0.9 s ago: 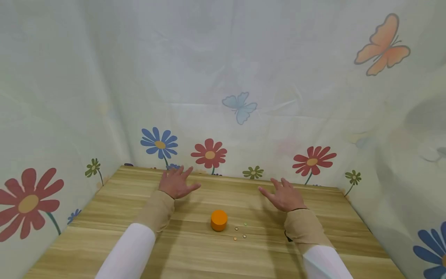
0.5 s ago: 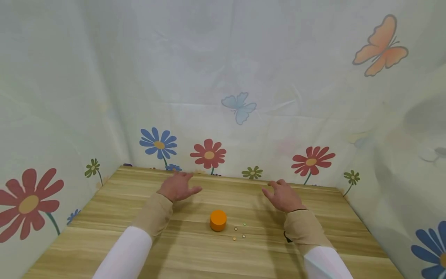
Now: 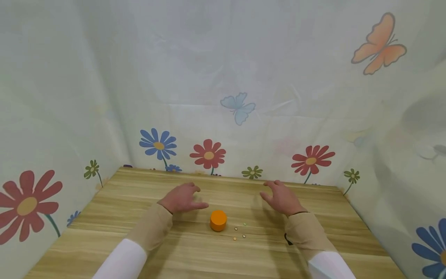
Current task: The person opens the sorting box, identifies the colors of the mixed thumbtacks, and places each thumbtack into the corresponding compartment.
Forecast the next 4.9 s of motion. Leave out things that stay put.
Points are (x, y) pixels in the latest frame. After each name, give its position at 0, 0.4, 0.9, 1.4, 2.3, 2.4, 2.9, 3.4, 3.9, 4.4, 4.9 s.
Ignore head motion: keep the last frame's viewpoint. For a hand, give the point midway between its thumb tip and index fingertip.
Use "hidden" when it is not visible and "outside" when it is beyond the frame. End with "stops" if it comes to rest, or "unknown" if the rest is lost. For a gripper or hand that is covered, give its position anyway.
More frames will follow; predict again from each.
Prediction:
left hand: (208, 197) (215, 210) (222, 220) stops
right hand: (265, 188) (264, 189) (265, 187) (256, 189) (233, 200) (231, 202) (225, 210) (221, 217) stops

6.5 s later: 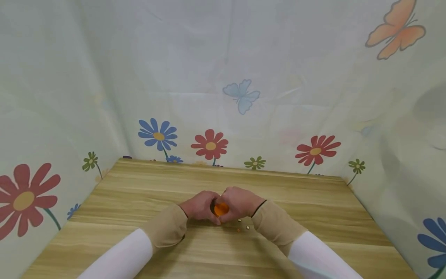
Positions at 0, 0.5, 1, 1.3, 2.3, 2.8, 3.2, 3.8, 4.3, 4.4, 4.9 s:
orange round tin lid: (221, 208) (222, 207) (222, 207) (223, 206) (226, 199) (234, 190) (238, 187) (243, 196) stops
right hand: (222, 212) (224, 211) (224, 209) (225, 207) (231, 199) (240, 189) (244, 184) (248, 191) stops

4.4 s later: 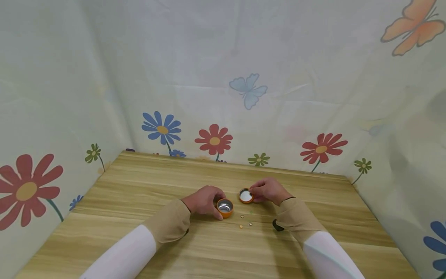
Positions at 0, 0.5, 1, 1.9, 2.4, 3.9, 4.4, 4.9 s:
right hand: (253, 189) (253, 190) (253, 191) (253, 187) (252, 188) (255, 206) stops

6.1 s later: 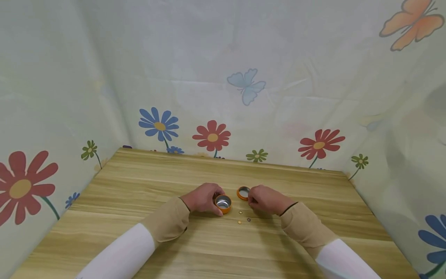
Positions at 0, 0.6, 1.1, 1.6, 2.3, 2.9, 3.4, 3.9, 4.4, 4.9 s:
green thumbtack: hidden hidden (246, 195) (248, 192) (255, 187) (256, 188) (256, 188) (257, 188) (257, 188) (253, 186)
right hand: (253, 202) (251, 201) (250, 198) (251, 192) (258, 189) (258, 189) (258, 189) (259, 189) (259, 190) (255, 189)

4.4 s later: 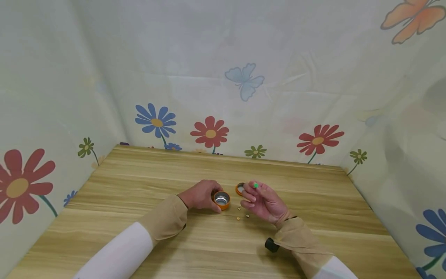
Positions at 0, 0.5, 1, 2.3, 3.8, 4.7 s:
green thumbtack: (256, 185) (251, 183) (234, 184) hidden hidden hidden
right hand: (257, 187) (253, 186) (240, 186) (229, 193) stops

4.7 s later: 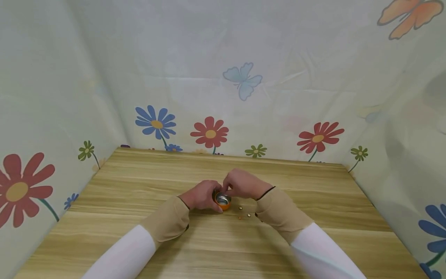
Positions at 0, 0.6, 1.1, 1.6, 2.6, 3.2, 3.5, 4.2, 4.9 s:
black thumbtack: (240, 208) (240, 208) (240, 208) (240, 206) (237, 199) (241, 184) (244, 180) (248, 174) (252, 172)
right hand: (228, 192) (241, 193) (245, 203) (244, 205) (242, 199) (246, 183) (248, 180) (252, 177) (257, 175)

